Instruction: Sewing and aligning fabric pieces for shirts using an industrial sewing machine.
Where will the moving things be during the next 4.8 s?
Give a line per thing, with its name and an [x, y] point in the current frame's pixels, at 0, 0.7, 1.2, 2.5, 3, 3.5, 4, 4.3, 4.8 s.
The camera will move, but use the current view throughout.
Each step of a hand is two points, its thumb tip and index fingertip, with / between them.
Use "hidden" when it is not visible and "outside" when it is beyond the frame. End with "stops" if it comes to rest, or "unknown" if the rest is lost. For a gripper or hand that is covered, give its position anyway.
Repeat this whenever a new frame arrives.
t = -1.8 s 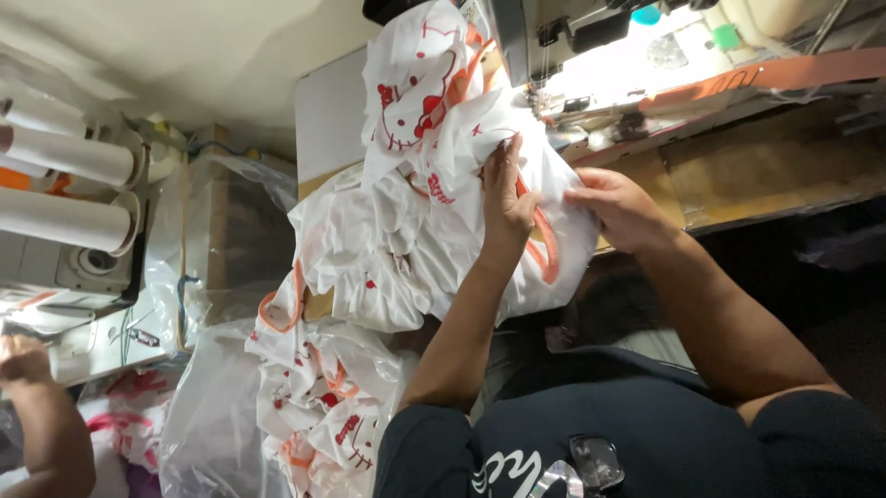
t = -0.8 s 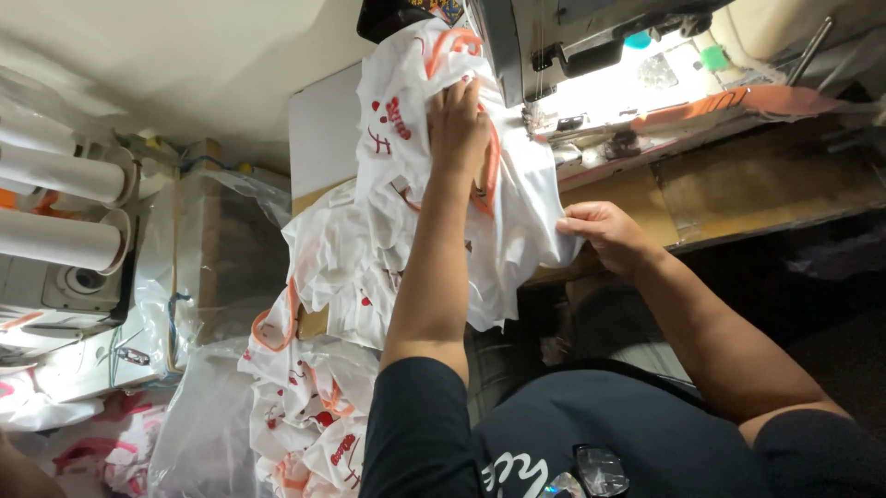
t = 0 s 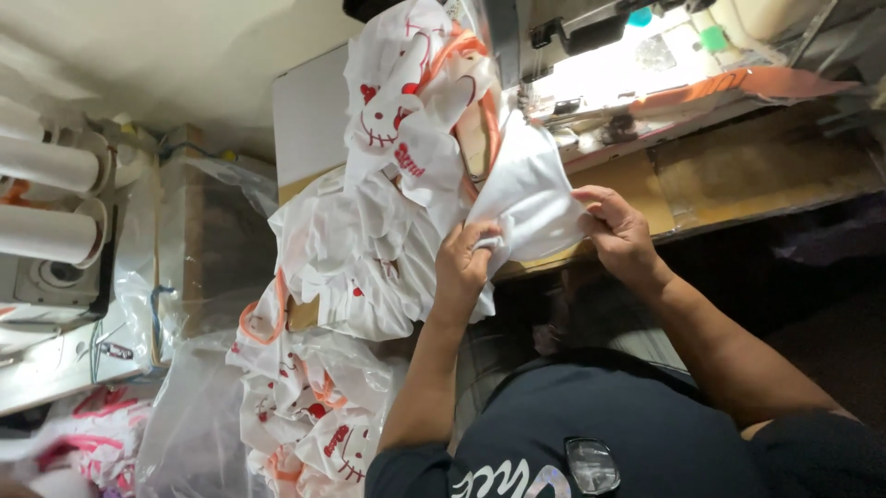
white printed shirt pieces joined by orange trim: [464, 138] [445, 119] [441, 101] [431, 108] [423, 141] [424, 122] stops
white fabric panel: [325, 235] [325, 235] [325, 235] [325, 235] [308, 230] [303, 229] [256, 245] [189, 303] [596, 325]
stack of white fabric pieces: [395, 277] [395, 277] [395, 277] [395, 277] [395, 277] [395, 277] [395, 277] [395, 277] [430, 262]
left hand: [483, 253]/[499, 232] [435, 171]/[457, 151] [431, 64]/[410, 54] [352, 125]/[363, 128] [351, 230]/[344, 210] [276, 226]/[269, 210] [181, 252]/[160, 224] [55, 305]/outside [386, 205]/[386, 196]
right hand: [583, 221]/[574, 193] [551, 170]/[538, 150] [565, 186]/[548, 174] [639, 232]/[626, 222] [609, 268]/[594, 261] [395, 179]/[386, 135] [343, 206]/[337, 172] [357, 203]/[369, 205] [713, 268]/[655, 265]

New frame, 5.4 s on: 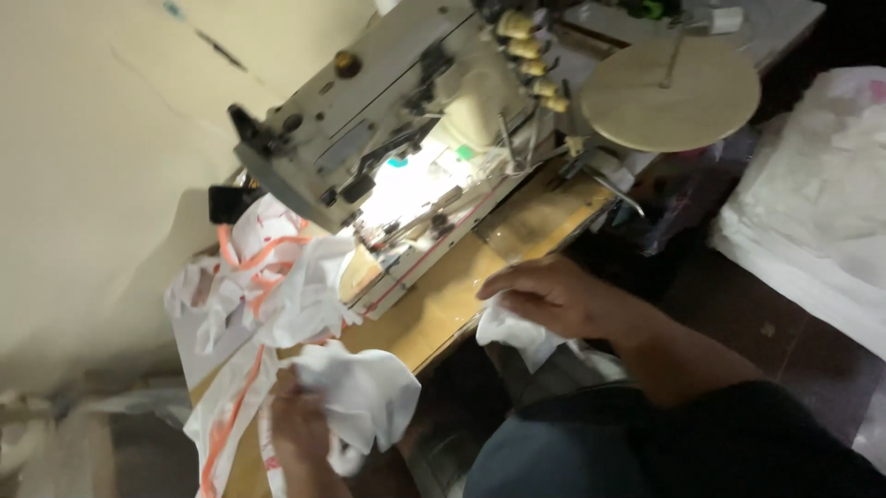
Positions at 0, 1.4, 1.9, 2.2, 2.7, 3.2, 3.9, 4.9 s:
white printed shirt pieces joined by orange trim: [277, 277] [277, 277] [277, 277] [281, 264] [334, 283] [345, 295] [288, 419] [299, 337]
left hand: [321, 391]/[315, 370] [586, 373]/[610, 343] [361, 314]/[369, 302] [234, 290]/[184, 271] [299, 314]/[298, 315] [306, 330]/[311, 336] outside [283, 382]/[263, 383]

